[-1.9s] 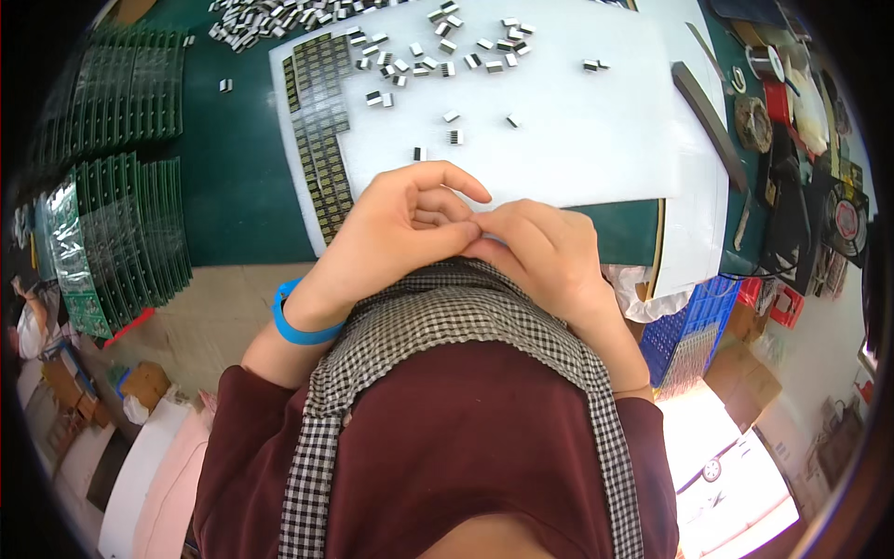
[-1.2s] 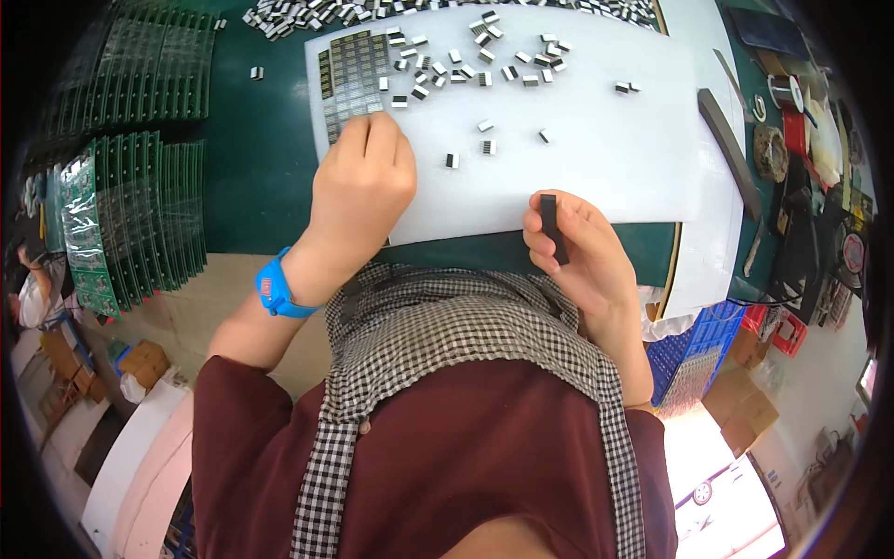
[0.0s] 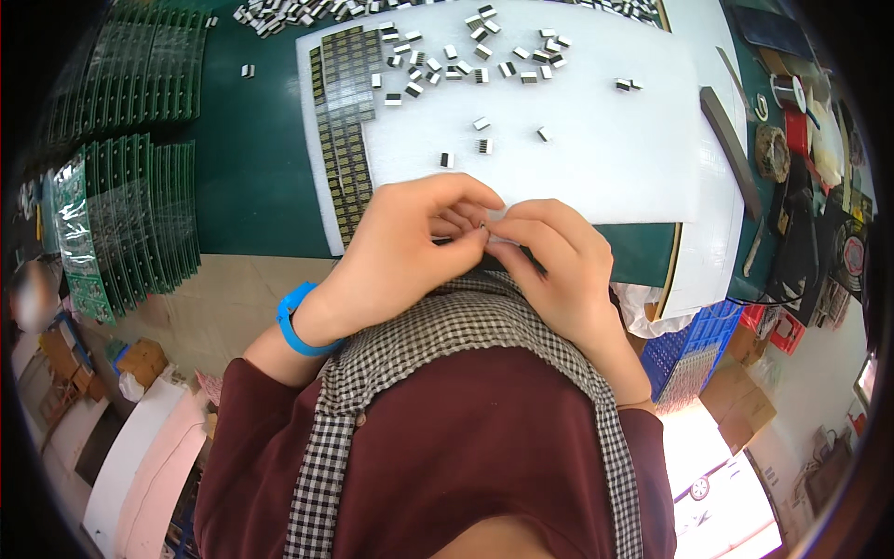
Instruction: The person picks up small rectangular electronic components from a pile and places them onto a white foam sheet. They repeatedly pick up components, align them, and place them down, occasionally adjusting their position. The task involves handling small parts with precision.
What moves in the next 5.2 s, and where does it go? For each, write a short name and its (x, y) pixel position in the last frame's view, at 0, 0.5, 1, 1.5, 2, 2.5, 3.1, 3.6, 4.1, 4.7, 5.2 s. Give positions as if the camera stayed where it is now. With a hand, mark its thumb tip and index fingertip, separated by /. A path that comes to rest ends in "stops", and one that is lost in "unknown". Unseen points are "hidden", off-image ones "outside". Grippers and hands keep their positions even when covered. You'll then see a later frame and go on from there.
black foam adhesive strip with white backing: (500, 233) (517, 206) (519, 202) (514, 198) (506, 219) (541, 206) (529, 209) (514, 217) (514, 222) (518, 216) (511, 226)
small rectangular component: hidden hidden hidden (386, 113) (486, 216) hidden hidden hidden hidden hidden hidden
small rectangular component: hidden hidden hidden hidden hidden hidden hidden (490, 211) (491, 218) (468, 196) (494, 217)
left hand: (485, 234)/(496, 212) (362, 136)/(371, 113) (369, 142)/(373, 139) (372, 128)/(375, 111) (474, 208)/(484, 200) (421, 147)/(435, 107) (393, 135)/(400, 109) (482, 200)/(493, 168) (489, 213)/(499, 174) (456, 200)/(471, 179) (488, 222)/(501, 205)
right hand: (499, 241)/(501, 223) (526, 205)/(511, 185) (526, 205)/(513, 191) (517, 212)/(510, 192) (505, 229)/(511, 210) (521, 212)/(523, 196) (511, 216)/(519, 196) (505, 224)/(514, 204) (505, 230)/(516, 215) (504, 227)/(511, 206) (507, 228)/(515, 214)

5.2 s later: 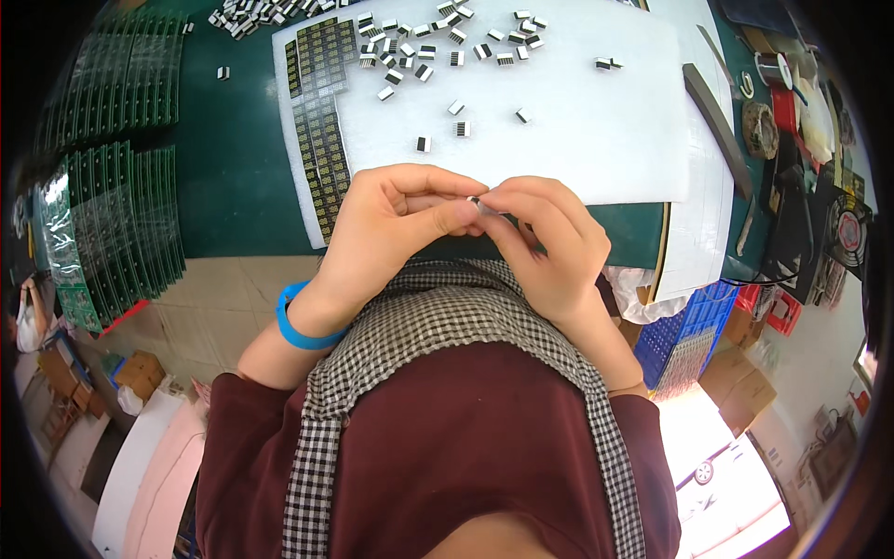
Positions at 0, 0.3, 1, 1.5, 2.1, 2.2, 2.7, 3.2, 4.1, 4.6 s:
black foam adhesive strip with white backing: (492, 210) (497, 207) (487, 234) (511, 191) (425, 175) (449, 78) (449, 175) (452, 204) (405, 42) hidden
small rectangular component: (474, 201) (476, 203) (475, 231) hidden hidden hidden hidden hidden hidden hidden
small rectangular component: hidden hidden hidden hidden (329, 68) (346, 89) (431, 174) (441, 200) hidden hidden
bunch of small black and white components: (447, 39) (447, 39) (447, 39) (447, 39) (447, 39) (447, 39) (447, 39) (447, 39) (415, 15) (388, 4)
left hand: (467, 206)/(480, 189) (460, 201)/(473, 185) (465, 236)/(486, 205) (349, 106)/(368, 72) (323, 75)/(320, 58) (337, 96)/(341, 79) (413, 170)/(426, 142) (431, 203)/(450, 151) (323, 27)/outside (372, 32)/outside
right hand: (488, 213)/(494, 196) (494, 212)/(503, 195) (483, 238)/(488, 222) (513, 192)/(504, 178) (427, 170)/(408, 186) (447, 76)/(438, 75) (454, 186)/(453, 161) (459, 207)/(454, 185) (408, 36)/(389, 56) outside/(398, 30)

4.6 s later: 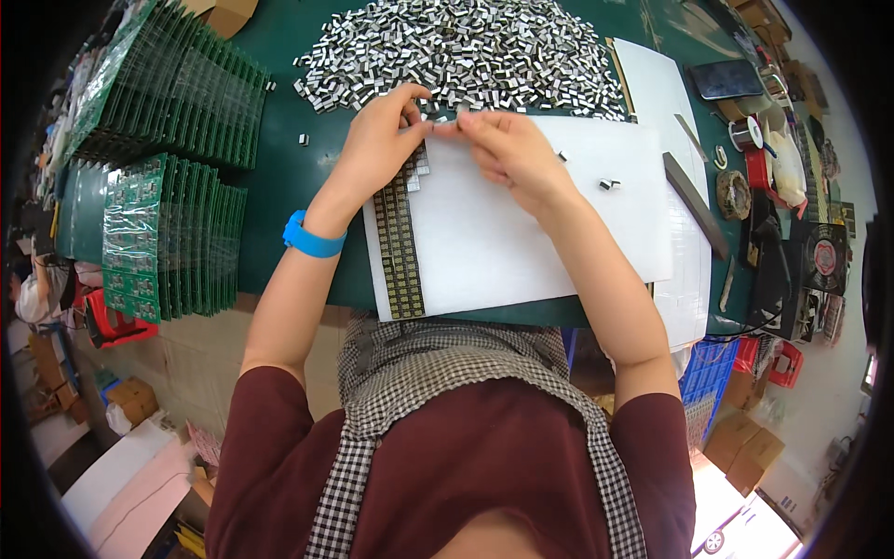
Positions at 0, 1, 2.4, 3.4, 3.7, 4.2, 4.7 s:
black foam adhesive strip with white backing: hidden hidden (509, 254) (546, 252) (537, 246) (528, 244) (518, 248)
left hand: (427, 134)/(426, 102) (428, 172)/(429, 162) (491, 254)/(502, 220) (437, 197)/(434, 190) (436, 167)/(437, 154) (493, 237)/(507, 227) (496, 246)/(505, 230)
right hand: (463, 112)/(450, 137) (531, 109)/(522, 118) (501, 260)/(510, 223) (548, 244)/(539, 235) (540, 240)/(530, 230) (530, 250)/(535, 233) (523, 255)/(526, 239)

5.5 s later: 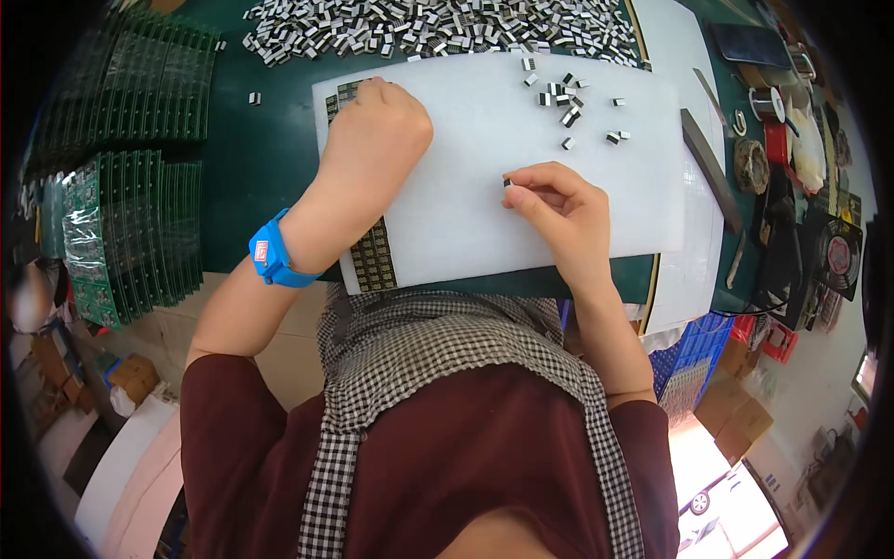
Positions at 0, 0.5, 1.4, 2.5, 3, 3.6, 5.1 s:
black foam adhesive strip with white backing: (510, 184) (512, 177) (483, 204) (502, 208) (521, 171) (510, 169) (491, 197)
small rectangular component: hidden hidden (476, 198) (489, 207) (458, 73) hidden hidden
left hand: (384, 123)/(384, 116) (380, 130)/(390, 111) (468, 207)/(492, 164) (480, 202)/(491, 191) (409, 107)/(419, 79) (395, 111)/(401, 92) (460, 188)/(485, 167)
right hand: (511, 194)/(511, 182) (518, 189)/(516, 174) (489, 214)/(493, 200) (506, 214)/(509, 198) (525, 182)/(521, 165) (516, 181)/(514, 161) (496, 203)/(495, 180)

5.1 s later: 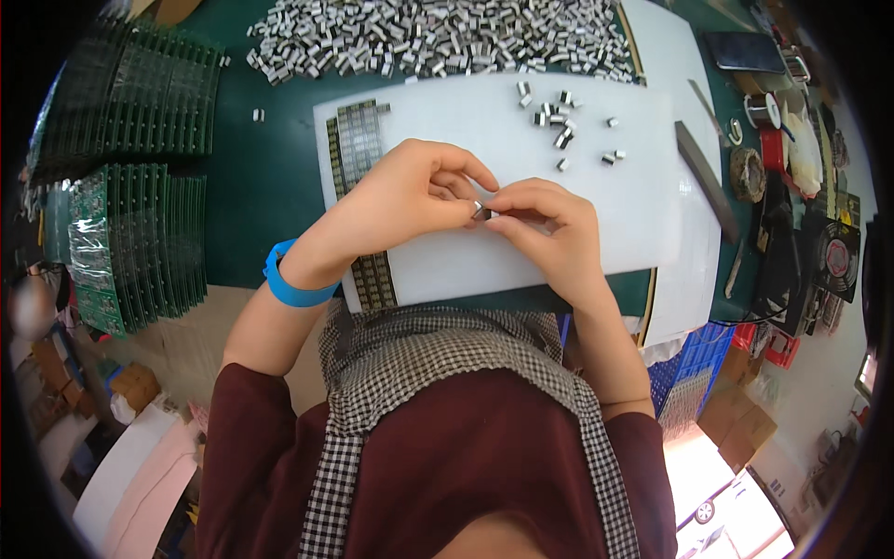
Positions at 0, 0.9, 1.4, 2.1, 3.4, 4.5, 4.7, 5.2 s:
black foam adhesive strip with white backing: (490, 214) (500, 173) (525, 231) (522, 243) (522, 183) (511, 214) (509, 218) hidden
small rectangular component: hidden hidden (506, 222) (510, 238) (454, 109) stops
left hand: (461, 205)/(485, 185) (380, 81)/(384, 72) (485, 212)/(500, 198) (501, 231)/(513, 211) (383, 191)/(391, 157) (472, 200)/(480, 169) (482, 205)/(492, 174) (474, 202)/(480, 161)
right hand: (495, 220)/(494, 198) (505, 181)/(495, 167) (532, 241)/(544, 213) (524, 250)/(542, 213) (522, 189)/(522, 179) (512, 223)/(545, 162) (509, 223)/(539, 157) (496, 232)/(513, 193)

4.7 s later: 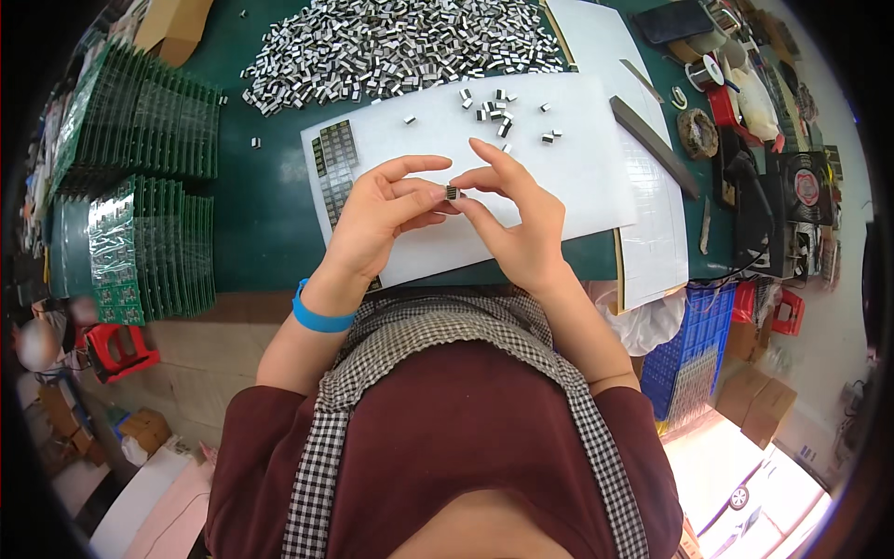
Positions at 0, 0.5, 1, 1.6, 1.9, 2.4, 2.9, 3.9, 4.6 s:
left hand: (438, 189)/(446, 166) (434, 189)/(437, 159) (612, 185)/(643, 181) (639, 281)/(662, 275) (637, 280)/(660, 274) unknown
right hand: (464, 202)/(474, 140) (454, 211)/(459, 171) (650, 311)/(634, 300) (658, 294)/(649, 272) (653, 306)/(640, 289) (652, 301)/(642, 291) (646, 303)/(638, 292) (650, 294)/(641, 281) (651, 291)/(644, 272)

